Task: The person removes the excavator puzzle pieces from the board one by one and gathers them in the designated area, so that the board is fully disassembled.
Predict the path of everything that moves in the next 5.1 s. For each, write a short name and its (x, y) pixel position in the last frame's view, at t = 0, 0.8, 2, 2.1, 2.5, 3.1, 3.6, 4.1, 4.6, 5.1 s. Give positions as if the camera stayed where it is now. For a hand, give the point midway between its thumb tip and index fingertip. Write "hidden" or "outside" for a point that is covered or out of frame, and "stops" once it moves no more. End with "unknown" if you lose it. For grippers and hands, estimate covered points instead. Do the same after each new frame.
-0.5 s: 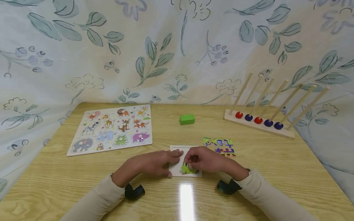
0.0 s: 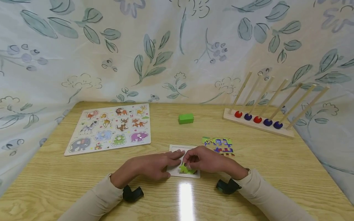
light green jigsaw piece: (185, 168) (189, 166) (205, 159) (206, 159) (215, 160) (215, 163) (216, 164) stops
right hand: (187, 167) (190, 163) (206, 156) (207, 156) (215, 156) (215, 160) (216, 161) (218, 162) (221, 160) (212, 160)

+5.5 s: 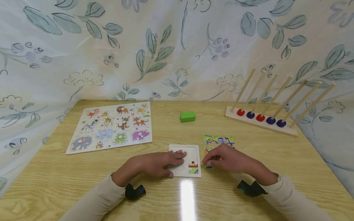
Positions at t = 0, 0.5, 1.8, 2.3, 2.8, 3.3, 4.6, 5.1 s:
green and red corner jigsaw piece: (193, 168) (193, 168) (193, 168) (193, 168) (193, 168) (193, 168) (210, 169) (222, 165)
right hand: (207, 165) (201, 165) (195, 160) (194, 160) (193, 159) (193, 165) (209, 165) (222, 161)

